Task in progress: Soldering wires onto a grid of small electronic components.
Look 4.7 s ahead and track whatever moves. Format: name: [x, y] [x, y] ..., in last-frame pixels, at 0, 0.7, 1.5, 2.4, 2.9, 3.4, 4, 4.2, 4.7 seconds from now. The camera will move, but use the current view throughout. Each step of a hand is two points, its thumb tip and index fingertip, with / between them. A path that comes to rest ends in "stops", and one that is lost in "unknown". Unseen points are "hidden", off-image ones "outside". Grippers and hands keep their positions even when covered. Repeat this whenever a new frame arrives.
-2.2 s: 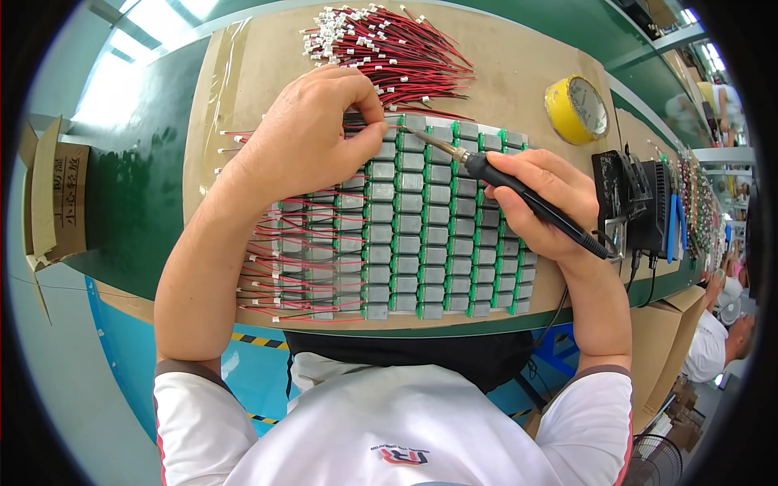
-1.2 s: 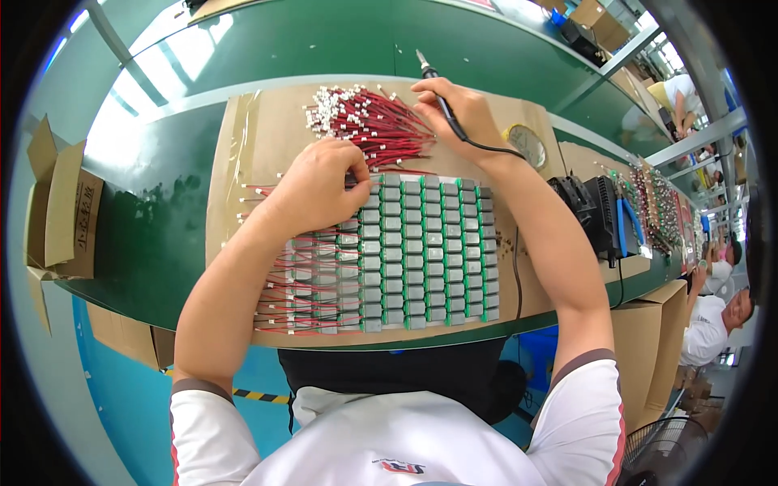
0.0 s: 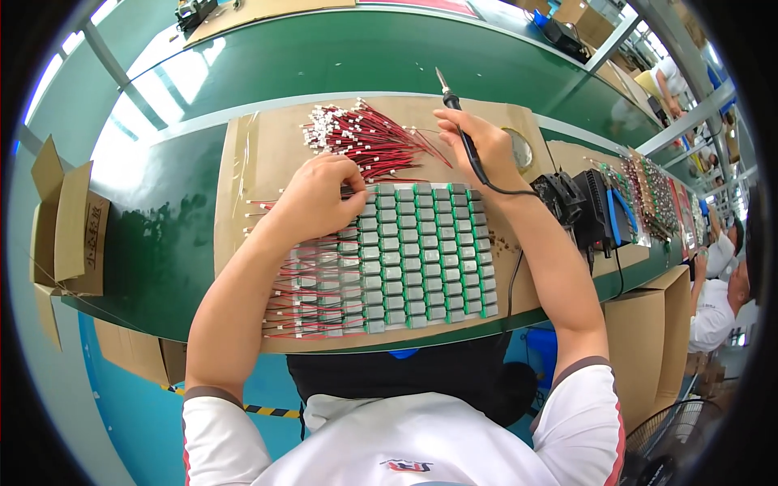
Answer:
black soldering iron: [461, 126] [466, 129] [456, 137] [424, 123] [431, 109] [458, 137] [448, 161] [483, 148] [469, 203]
red and black wire with white connector: [425, 130] [423, 127] [427, 144] [383, 138] [411, 126] [395, 171] [356, 184] [326, 181] [335, 195]
left hand: [360, 194]/[354, 192] [360, 194]/[356, 189] [345, 139]/[363, 106] [356, 160]/[355, 99] [336, 167]/[336, 113] [373, 193]/[381, 137] [385, 190]/[381, 187] [359, 182]/[355, 178] [358, 195]/[351, 193]
right hand: [445, 132]/[439, 112] [447, 135]/[447, 123] [435, 152]/[439, 131] [392, 154]/[395, 109] [411, 132]/[409, 92] [416, 155]/[418, 123] [418, 175]/[413, 148] [466, 159]/[459, 123] [470, 206]/[452, 185]

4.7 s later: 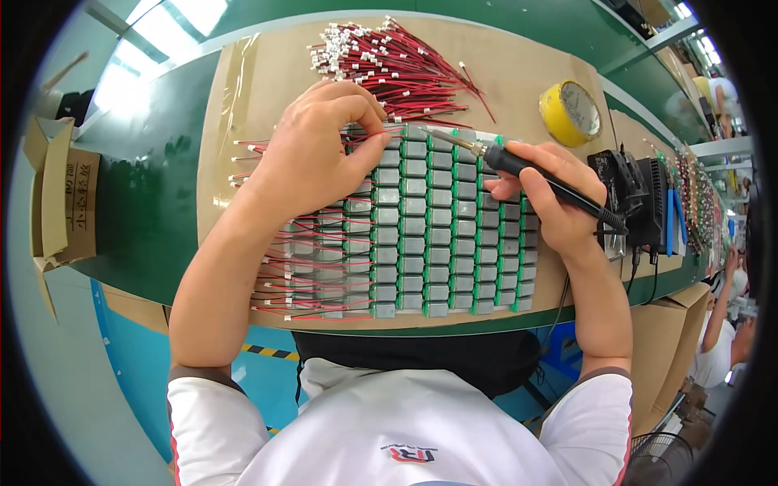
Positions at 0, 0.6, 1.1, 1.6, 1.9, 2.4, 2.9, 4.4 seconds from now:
black soldering iron: [525, 169] [514, 174] [510, 174] [508, 174] [505, 174] [506, 177] [508, 172] [415, 129]
right hand: [526, 172]/[506, 141] [510, 179]/[499, 151] [506, 180]/[496, 151] [504, 181]/[495, 152] [501, 181]/[493, 152] [501, 184]/[494, 156] [512, 177]/[497, 149] [394, 146]/[388, 124]

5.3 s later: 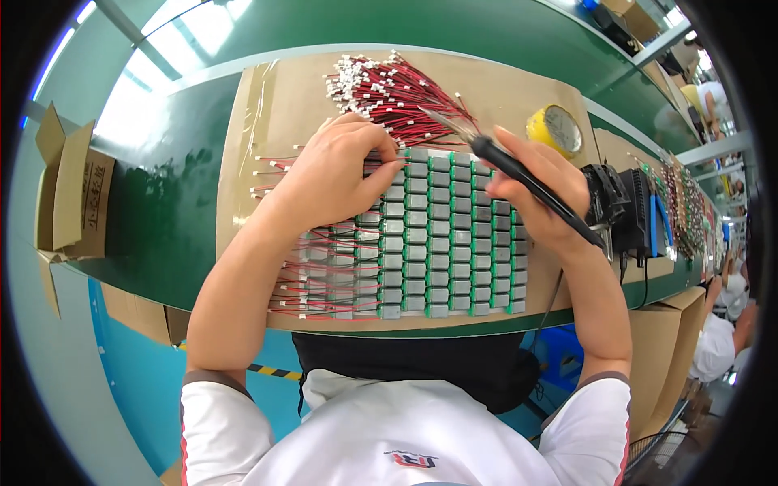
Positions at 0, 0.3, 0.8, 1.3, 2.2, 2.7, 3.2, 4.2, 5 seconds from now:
black soldering iron: [508, 166] [502, 200] [494, 207] [492, 206] [498, 204] [503, 115] [516, 115] [455, 167] [441, 174]
red and black wire with white connector: [469, 114] [469, 114] [469, 114] [469, 114] [469, 114] [467, 113] [488, 106] [380, 191] [352, 183]
left hand: [392, 166]/[381, 160] [388, 170]/[379, 165] [386, 173]/[378, 168] [386, 171]/[378, 166] [388, 171]/[379, 165] [387, 172]/[379, 169] [389, 172]/[379, 168] [407, 203]/[411, 190] [381, 194]/[384, 182]
right hand: [498, 178]/[494, 128] [499, 206]/[492, 176] [493, 216]/[487, 187] [490, 215]/[484, 187] [495, 212]/[491, 181] [485, 122]/[482, 103] [510, 118]/[499, 101] [434, 195]/[429, 169] [417, 194]/[419, 176]

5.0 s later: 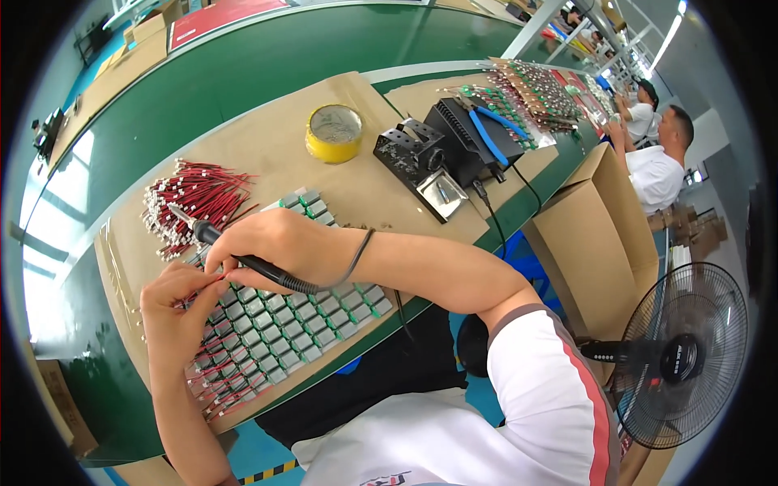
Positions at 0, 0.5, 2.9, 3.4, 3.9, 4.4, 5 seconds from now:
black soldering iron: [237, 252] [270, 215] [302, 228] [235, 233] [235, 240] [255, 225] [310, 246]
red and black wire with white connector: [194, 295] [176, 298] [201, 282] [201, 282] [199, 284] [209, 287] [208, 288]
left hand: [220, 289]/[217, 279] [199, 285]/[195, 281] [216, 273]/[211, 275] [220, 269]/[212, 271] [221, 269]/[211, 263] [224, 276]/[214, 276] [222, 278]/[213, 280]
right hand: [233, 278]/[219, 267] [259, 239]/[229, 197] [309, 229]/[280, 219] [235, 254]/[214, 245] [235, 257]/[212, 252] [256, 248]/[227, 209] [314, 251]/[291, 235]

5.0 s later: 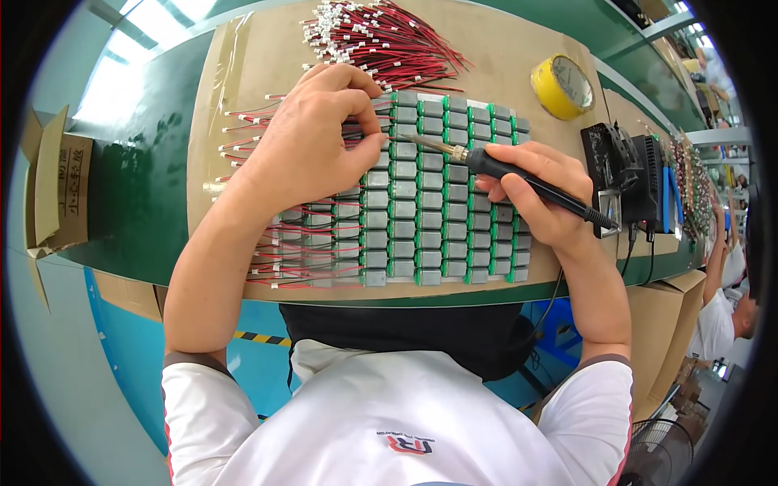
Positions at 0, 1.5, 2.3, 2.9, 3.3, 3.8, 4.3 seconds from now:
black soldering iron: [502, 170] [517, 140] [485, 48] [502, 100] [446, 137] [458, 123] [475, 125]
red and black wire with white connector: hidden hidden [430, 47] [424, 90] [361, 144] [363, 139] [343, 133]
left hand: [370, 135]/[358, 132] [370, 134]/[359, 132] [374, 136]/[363, 131] [372, 136]/[367, 122] [374, 171]/[389, 134] [389, 154]/[392, 138] [378, 143]/[372, 135]
right hand: [502, 178]/[489, 146] [513, 148]/[504, 109] [467, 51]/[457, 32] [468, 112]/[466, 89] [426, 155]/[413, 140] [425, 149]/[426, 120] [451, 135]/[440, 93]

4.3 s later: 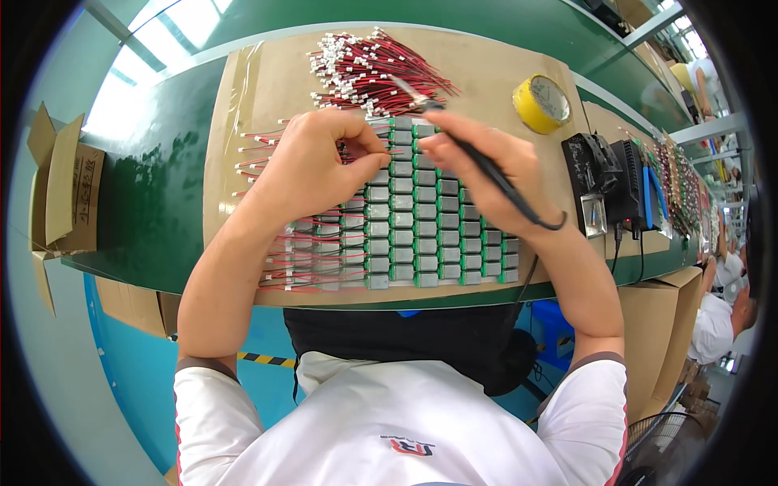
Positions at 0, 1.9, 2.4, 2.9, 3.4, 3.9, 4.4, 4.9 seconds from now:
black soldering iron: [464, 143] [490, 185] [452, 146] [418, 147] [429, 153] [432, 154] [418, 154] [422, 152]
left hand: [380, 162]/[375, 155] [367, 164]/[361, 164] [365, 160]/[363, 160] [371, 163]/[367, 157] [375, 165]/[368, 157] [374, 170]/[370, 163] [375, 167]/[367, 157] [378, 164]/[369, 156]
right hand: [444, 153]/[434, 116] [489, 189]/[478, 165] [434, 162]/[422, 146] [403, 163]/[391, 144] [411, 165]/[401, 145] [417, 169]/[406, 151] [402, 170]/[387, 146] [404, 166]/[391, 144]

